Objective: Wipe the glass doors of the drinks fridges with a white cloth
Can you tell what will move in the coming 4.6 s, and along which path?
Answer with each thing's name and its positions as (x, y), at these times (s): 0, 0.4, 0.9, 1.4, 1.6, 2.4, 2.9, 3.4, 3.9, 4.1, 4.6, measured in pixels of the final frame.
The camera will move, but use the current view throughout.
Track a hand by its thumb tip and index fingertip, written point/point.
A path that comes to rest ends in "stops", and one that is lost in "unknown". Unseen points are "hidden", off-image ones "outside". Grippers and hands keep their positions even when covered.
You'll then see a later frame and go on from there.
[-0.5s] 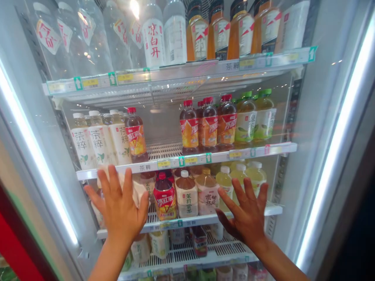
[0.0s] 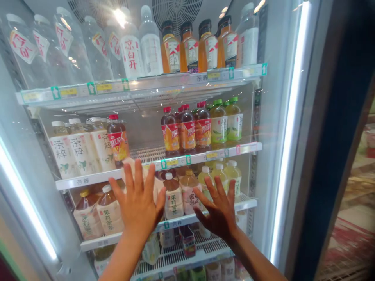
white cloth: (142, 180) (171, 176) (182, 190) (146, 191) (134, 183) (87, 208) (131, 198) (168, 158) (206, 157) (211, 175) (163, 147)
left hand: (163, 191)/(155, 171) (189, 187)/(188, 164) (199, 196)/(204, 175) (166, 198)/(164, 177) (151, 195)/(144, 173) (103, 202)/(78, 186) (149, 197)/(141, 177) (190, 179)/(188, 156) (224, 178)/(230, 152) (228, 195)/(241, 174) (187, 178)/(190, 153)
right hand: (194, 202)/(191, 188) (210, 176)/(216, 158) (213, 175)/(219, 156) (213, 175)/(220, 157) (212, 175)/(218, 158) (212, 178)/(216, 160) (212, 175)/(217, 159) (213, 174)/(219, 156) (244, 164)/(259, 144) (250, 165)/(263, 145) (247, 166)/(260, 147)

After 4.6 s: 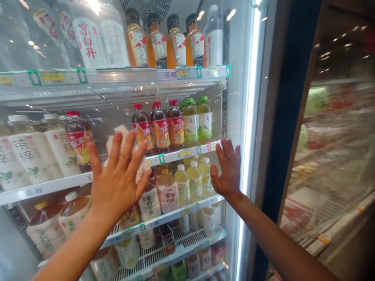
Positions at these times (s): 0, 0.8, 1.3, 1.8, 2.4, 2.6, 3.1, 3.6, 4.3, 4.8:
white cloth: (124, 148) (67, 233) (96, 231) (87, 174) (75, 170) (50, 96) (75, 118) (167, 103) (175, 161) (147, 176)
left hand: (153, 180)/(151, 154) (99, 237)/(76, 226) (119, 227)/(102, 212) (71, 268)/(74, 189) (41, 201)/(5, 166) (28, 164)/outside (58, 150)/(15, 106) (130, 154)/(123, 119) (129, 194)/(124, 173) (111, 219)/(96, 201)
right hand: (212, 164)/(219, 145) (147, 212)/(143, 200) (138, 254)/(137, 232) (104, 219)/(91, 189) (78, 204)/(51, 180) (58, 169)/(32, 123) (97, 154)/(68, 106) (172, 154)/(166, 107) (159, 195)/(172, 153) (119, 223)/(138, 186)

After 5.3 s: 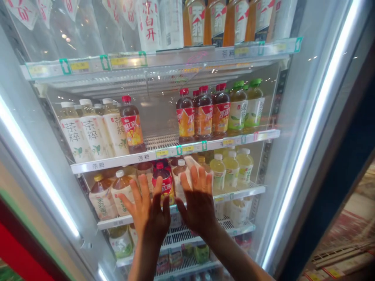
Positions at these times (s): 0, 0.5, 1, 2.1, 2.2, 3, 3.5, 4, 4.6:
white cloth: (191, 168) (199, 209) (274, 196) (195, 195) (187, 189) (172, 162) (232, 140) (273, 162) (302, 125)
left hand: (163, 197)/(161, 181) (175, 218)/(173, 205) (242, 210)/(260, 198) (158, 219)/(159, 206) (155, 219)/(155, 205) (145, 215)/(141, 203) (184, 197)/(188, 183) (227, 188)/(241, 172) (222, 187)/(234, 170)
right hand: (178, 203)/(185, 181) (193, 231)/(191, 211) (257, 213)/(272, 195) (178, 215)/(186, 193) (169, 214)/(175, 192) (163, 201)/(162, 178) (210, 177)/(228, 155) (250, 180)/(270, 159) (264, 165)/(296, 141)

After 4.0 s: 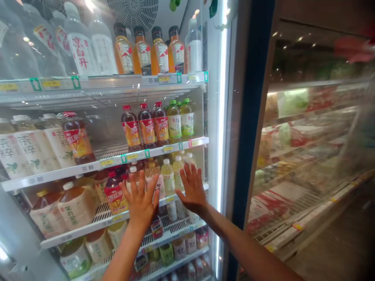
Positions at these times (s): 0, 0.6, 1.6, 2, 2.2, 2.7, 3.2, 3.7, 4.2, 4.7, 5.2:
white cloth: (188, 165) (199, 137) (81, 206) (77, 205) (68, 170) (74, 177) (83, 176) (112, 185) (172, 152) (216, 133) (187, 154)
left hand: (156, 188)/(157, 175) (152, 188)/(152, 174) (50, 222)/(50, 209) (51, 219)/(33, 207) (51, 219)/(33, 207) (53, 220)/(36, 207) (48, 222)/(30, 211) (83, 203)/(67, 189) (139, 183)/(136, 167) (158, 175)/(159, 159) (159, 175)/(160, 159)
right hand: (177, 180)/(182, 163) (182, 167)/(194, 149) (67, 223)/(62, 207) (62, 227)/(61, 209) (56, 206)/(47, 188) (57, 213)/(55, 194) (72, 205)/(65, 189) (102, 203)/(96, 186) (159, 176)/(163, 160) (196, 160)/(209, 143) (175, 172)/(183, 152)

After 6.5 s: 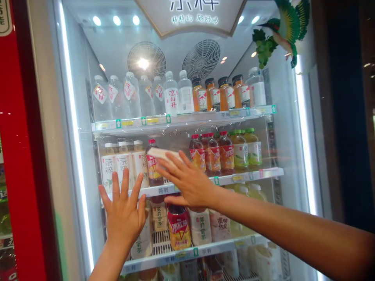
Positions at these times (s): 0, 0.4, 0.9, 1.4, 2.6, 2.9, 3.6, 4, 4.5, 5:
white cloth: (163, 156) (183, 118) (221, 124) (290, 112) (311, 102) (275, 99) (191, 152) (181, 153) (176, 177) (205, 209)
left hand: (143, 193)/(142, 174) (148, 179)/(150, 156) (203, 159)/(212, 134) (240, 160)/(253, 136) (240, 162)/(250, 139) (217, 164)/(228, 140) unknown
right hand: (163, 203)/(155, 168) (176, 175)/(174, 139) (211, 163)/(218, 129) (257, 151)/(276, 122) (270, 141)/(302, 113) (240, 139)/(268, 110) (183, 200)/(185, 165) (168, 192)/(173, 165) (164, 216)/(170, 192) (190, 226)/(193, 204)

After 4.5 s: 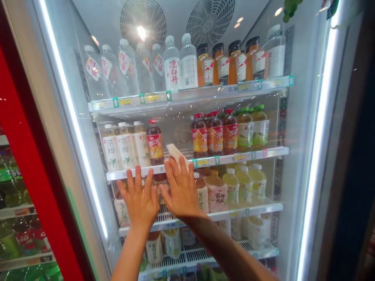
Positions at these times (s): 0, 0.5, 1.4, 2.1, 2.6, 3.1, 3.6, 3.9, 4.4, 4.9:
white cloth: (176, 155) (204, 184) (269, 170) (293, 188) (235, 156) (188, 164) (169, 197) (177, 166) (227, 184) (265, 151)
left hand: (153, 187)/(151, 170) (170, 190)/(170, 172) (231, 195)/(242, 177) (234, 198)/(247, 180) (190, 199)/(192, 181) (162, 204)/(161, 188) (140, 207)/(134, 190) (154, 199)/(150, 183) (197, 185)/(202, 168) (229, 179)/(235, 161)
right hand: (164, 190)/(169, 169) (189, 199)/(192, 179) (250, 196)/(262, 178) (260, 203)/(280, 185) (212, 189)/(227, 170) (173, 196)/(180, 177) (157, 214)/(156, 195) (167, 197)/(168, 178) (211, 194)/(216, 177) (243, 177)/(257, 159)

